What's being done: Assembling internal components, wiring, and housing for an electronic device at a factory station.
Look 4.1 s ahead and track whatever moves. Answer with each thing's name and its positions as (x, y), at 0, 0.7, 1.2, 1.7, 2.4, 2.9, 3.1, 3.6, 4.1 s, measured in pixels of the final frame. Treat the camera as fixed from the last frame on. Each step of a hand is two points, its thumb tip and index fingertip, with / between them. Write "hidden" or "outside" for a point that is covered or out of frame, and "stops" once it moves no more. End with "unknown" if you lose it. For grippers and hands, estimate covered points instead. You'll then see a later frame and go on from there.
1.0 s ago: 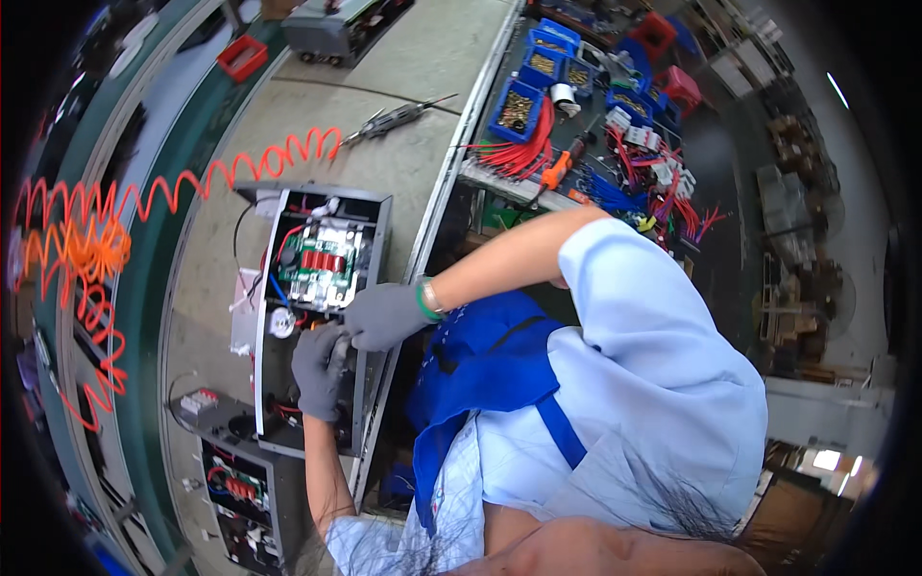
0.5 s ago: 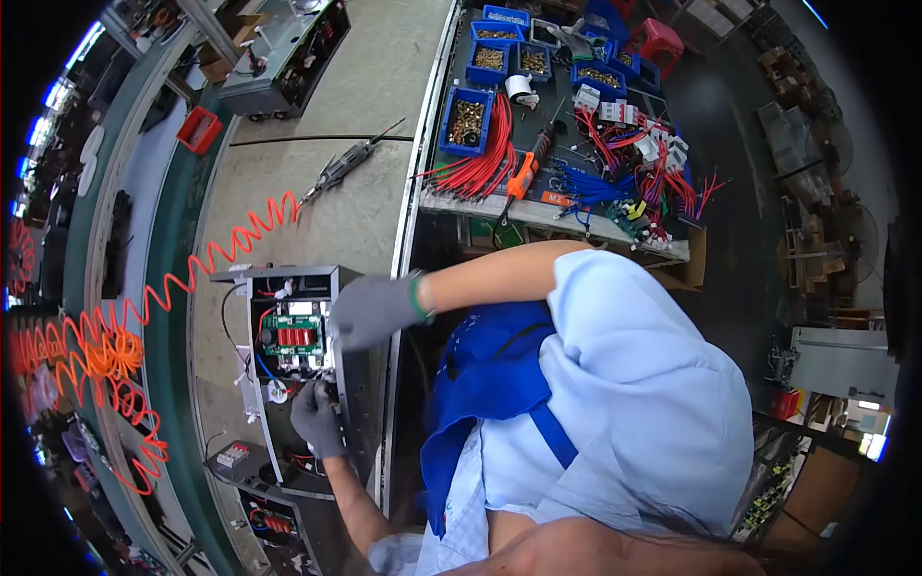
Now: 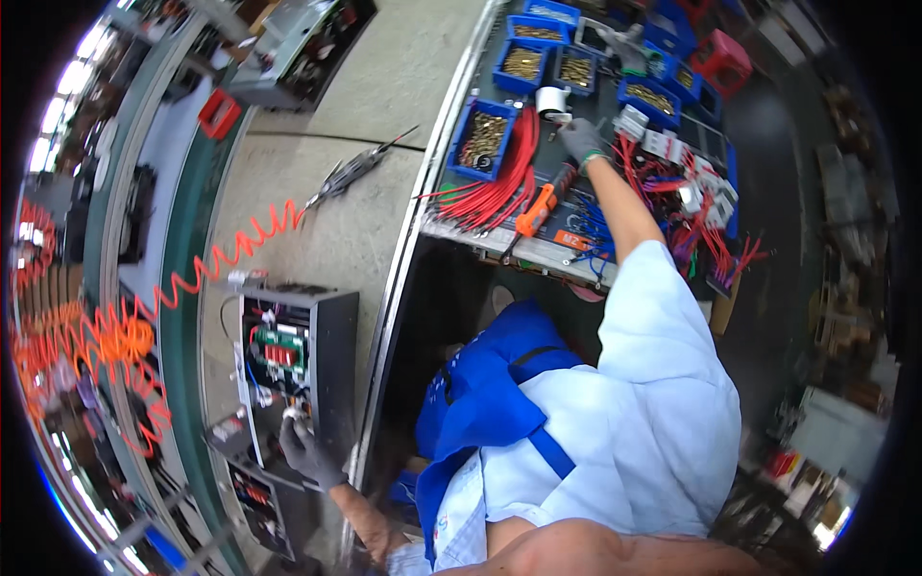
red and black wire with white connector: hidden (386, 362) (282, 340) (264, 404) (249, 406) (251, 392) (251, 392) (251, 392) hidden
left hand: (295, 421)/(289, 414) (359, 367)/(334, 347) (298, 381)/(305, 375) (275, 417)/(279, 412) (305, 407)/(299, 397) (326, 406)/(320, 408) (324, 405)/(318, 407) (320, 404)/(315, 404) (318, 398)/(313, 395)
right hand: (572, 127)/(579, 124) (296, 357)/(321, 373) (228, 386)/(254, 394) (256, 419)/(252, 404) (306, 406)/(315, 390) (306, 371)/(321, 355) (310, 368)/(319, 356) (304, 373)/(320, 356) (303, 375)/(320, 357)

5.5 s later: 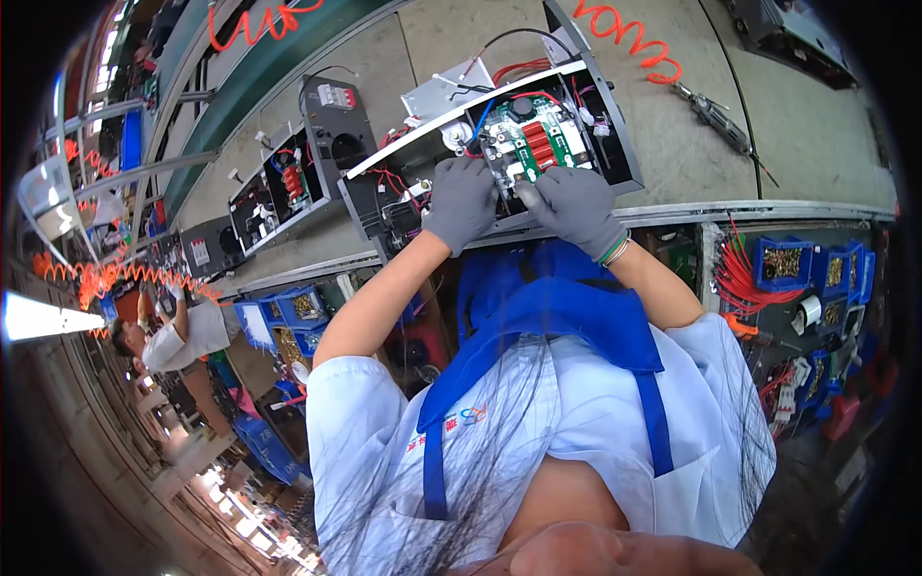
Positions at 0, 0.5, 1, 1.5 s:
open gray metal chassis with green circuit board: (490, 161) (483, 163) (489, 158) (464, 179)
left hand: (491, 191)/(491, 177) (487, 196)/(492, 174) (488, 203)/(483, 187) (480, 196)/(455, 166)
right hand: (521, 191)/(548, 196) (574, 181)/(580, 148) (588, 156)/(602, 116) (582, 140)/(583, 100)

